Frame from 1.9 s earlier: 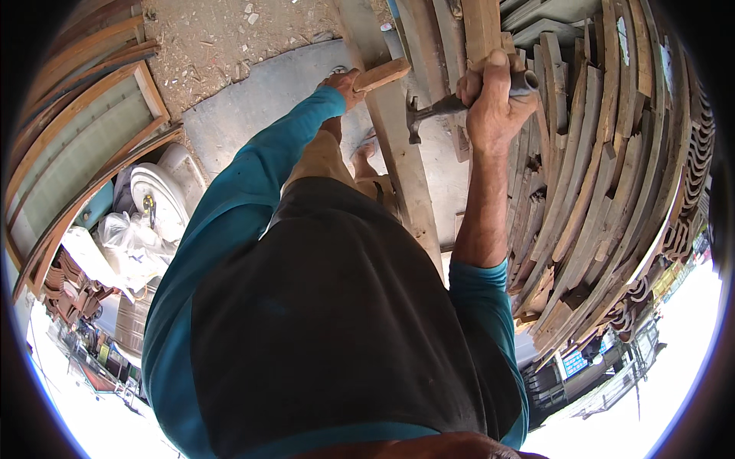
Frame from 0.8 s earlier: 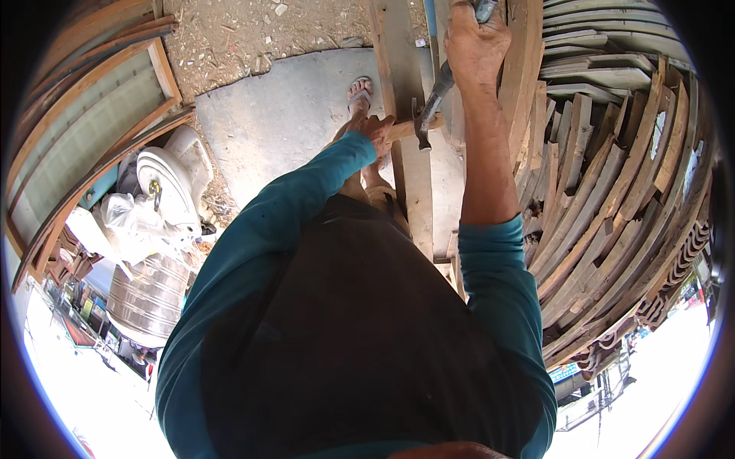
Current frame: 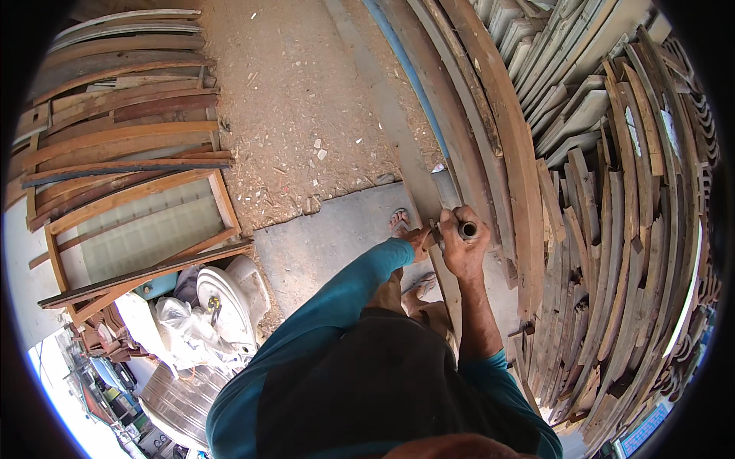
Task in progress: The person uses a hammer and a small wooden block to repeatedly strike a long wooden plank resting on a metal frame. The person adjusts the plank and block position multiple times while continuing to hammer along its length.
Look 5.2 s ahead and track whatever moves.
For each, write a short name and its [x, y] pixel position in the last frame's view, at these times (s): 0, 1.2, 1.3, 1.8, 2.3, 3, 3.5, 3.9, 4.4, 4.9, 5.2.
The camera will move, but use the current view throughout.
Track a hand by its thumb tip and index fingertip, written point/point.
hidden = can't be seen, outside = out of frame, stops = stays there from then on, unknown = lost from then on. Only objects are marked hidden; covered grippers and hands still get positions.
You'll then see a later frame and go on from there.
claw hammer with metal pipe handle: [450, 232] [441, 406] [427, 412] [437, 426] [450, 433] [582, 390] [649, 404] hidden hidden hidden hidden
small wooden block: [428, 239] hidden hidden [450, 417] [462, 421] [572, 370] [636, 382] [677, 373] [681, 355] hidden hidden
long grey wooden plank: [425, 201] [425, 201] [425, 201] [425, 201] [425, 201] [425, 201] [425, 201] [425, 201] [425, 201] [425, 201] [450, 294]
left hand: [427, 252]/[436, 223] [398, 332]/[402, 325] [399, 336]/[403, 329] [434, 418]/[444, 407] [433, 272]/[424, 276] [402, 234]/[401, 247] [370, 266]/[369, 277] [393, 289]/[387, 294] [381, 302]/[380, 307] [391, 236]/[390, 244] [396, 176]/[403, 189]
right hand: [452, 211]/[457, 227] [431, 392]/[434, 388] [429, 396]/[430, 394] [447, 423]/[448, 415] [471, 422]/[464, 415] [564, 378]/[582, 363] [631, 396]/[651, 379] unknown

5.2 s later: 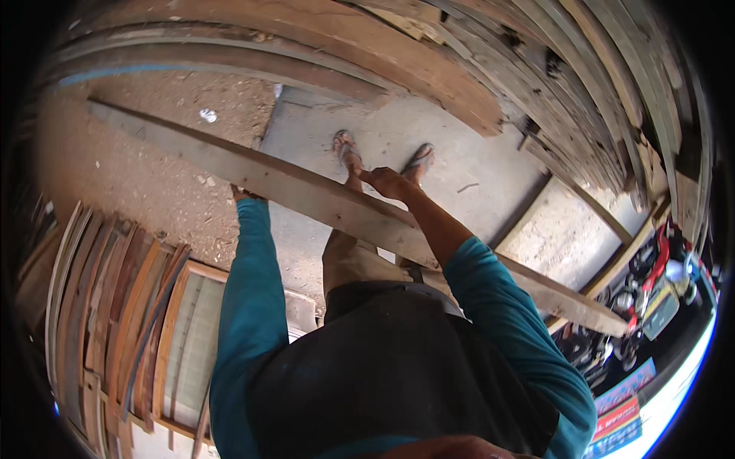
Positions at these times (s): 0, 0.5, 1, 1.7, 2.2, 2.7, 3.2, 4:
long grey wooden plank: [339, 209] [326, 209] [332, 187] [315, 166] [286, 157] [295, 167] [275, 153] [290, 99]
left hand: [216, 168]/[240, 161] [214, 164]/[233, 156] [276, 181]/[288, 169] [284, 184]/[293, 182] [235, 174]/[253, 166] [238, 158]/[248, 143] [231, 152]/[243, 137] [228, 94]/[246, 75]
right hand: [352, 169]/[365, 165] [336, 181]/[350, 199] [402, 190]/[419, 204] [411, 174]/[421, 181] [336, 160]/[353, 165] [337, 161]/[364, 173] [350, 164]/[378, 180] [369, 104]/[390, 128]

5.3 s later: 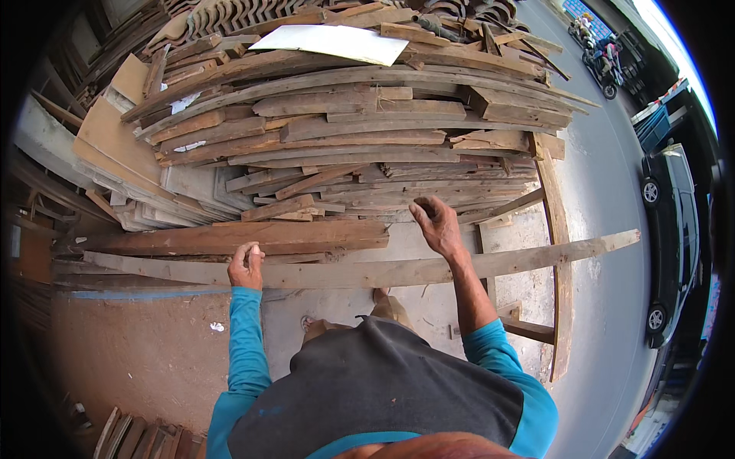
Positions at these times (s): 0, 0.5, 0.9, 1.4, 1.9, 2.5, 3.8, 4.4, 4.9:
claw hammer with metal pipe handle: [488, 39] [514, 43] [531, 46] [549, 50] [556, 167] [481, 228] [229, 280] [90, 290] [107, 304]
small wooden block: [411, 34] [421, 35] [427, 35] [434, 35] [434, 27] [234, 239] [195, 315] [184, 283] [172, 280]

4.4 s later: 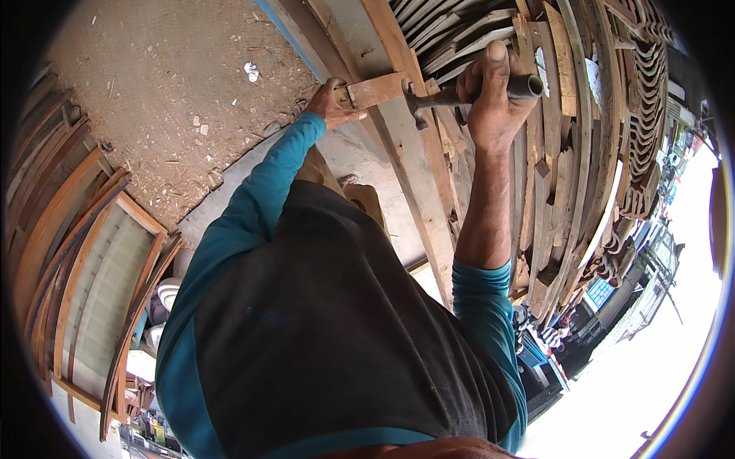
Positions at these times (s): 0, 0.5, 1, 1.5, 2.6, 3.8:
claw hammer with metal pipe handle: [462, 95] [355, 25] [351, 9] [369, 14] [498, 250] [370, 336]
small wooden block: [372, 92] [382, 82] [379, 80] [381, 78] [355, 131] [375, 235]
left hand: [359, 111]/[341, 84] [376, 108]/[354, 82] [372, 102]/[355, 79] [372, 103]/[355, 78] [349, 146]/[363, 143] [367, 246]/[363, 242]
right hand: [494, 46]/[478, 76] outside outside outside [540, 275]/[522, 269] [364, 336]/[364, 339]

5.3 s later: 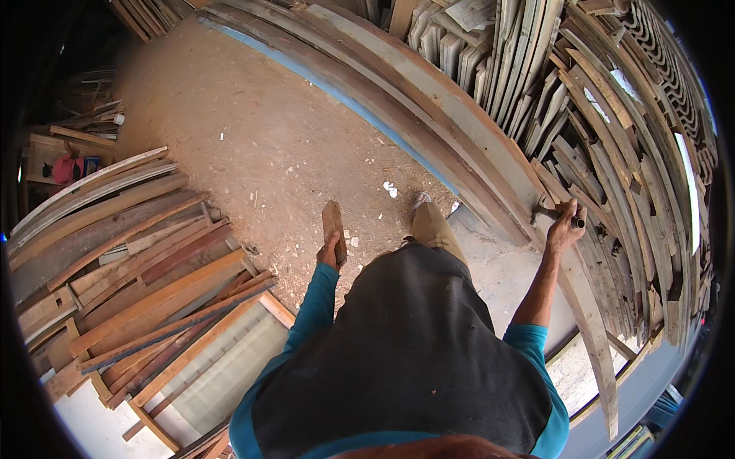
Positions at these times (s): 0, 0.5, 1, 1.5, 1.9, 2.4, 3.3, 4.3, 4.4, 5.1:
claw hammer with metal pipe handle: [556, 215] [534, 139] [459, 82] [394, 61] [360, 45] outside outside outside [325, 2] [344, 18]
small wooden block: [334, 231] [316, 217] [307, 165] [271, 144] [266, 155] [256, 120] [244, 111] [257, 77] [270, 56] [301, 18]
left hand: [335, 232]/[339, 239] [330, 212]/[317, 224] [314, 163]/[306, 178] [275, 142]/[270, 158] [273, 152]/[267, 166] [257, 120]/[253, 134] [242, 109]/[238, 123] [259, 79]/[256, 88] [273, 57]/[271, 65] [311, 10]/[312, 26]
right hand: [576, 200]/[566, 205] [530, 127]/[533, 147] [471, 60]/[471, 77] [408, 42]/[406, 55] [367, 27]/[369, 40] outside outside outside outside [340, 16]/[343, 23]

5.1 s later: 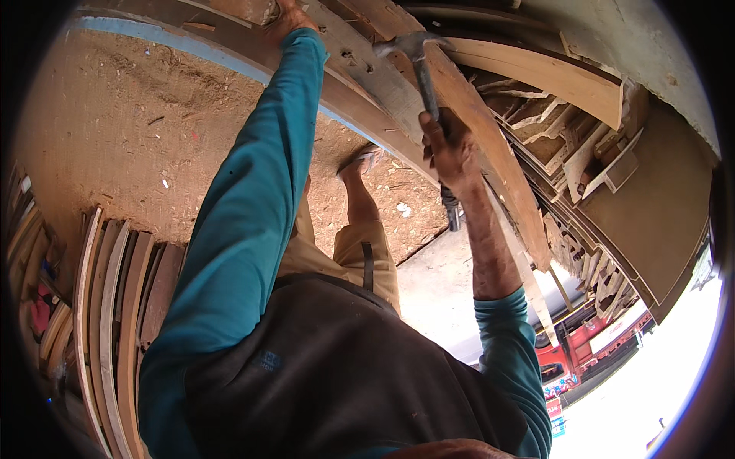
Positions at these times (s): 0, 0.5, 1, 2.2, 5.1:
claw hammer with metal pipe handle: [434, 118] [437, 1] outside outside [373, 271]
small wooden block: [253, 9] [264, 14] [272, 17] [262, 12] [341, 267]
left hand: outside/[282, 17] outside/[269, 0] outside/[270, 3] outside/[261, 1] [329, 271]/[322, 226]
right hand: [425, 113]/[429, 135] [449, 23]/[448, 16] outside [468, 15]/outside [351, 268]/[357, 277]

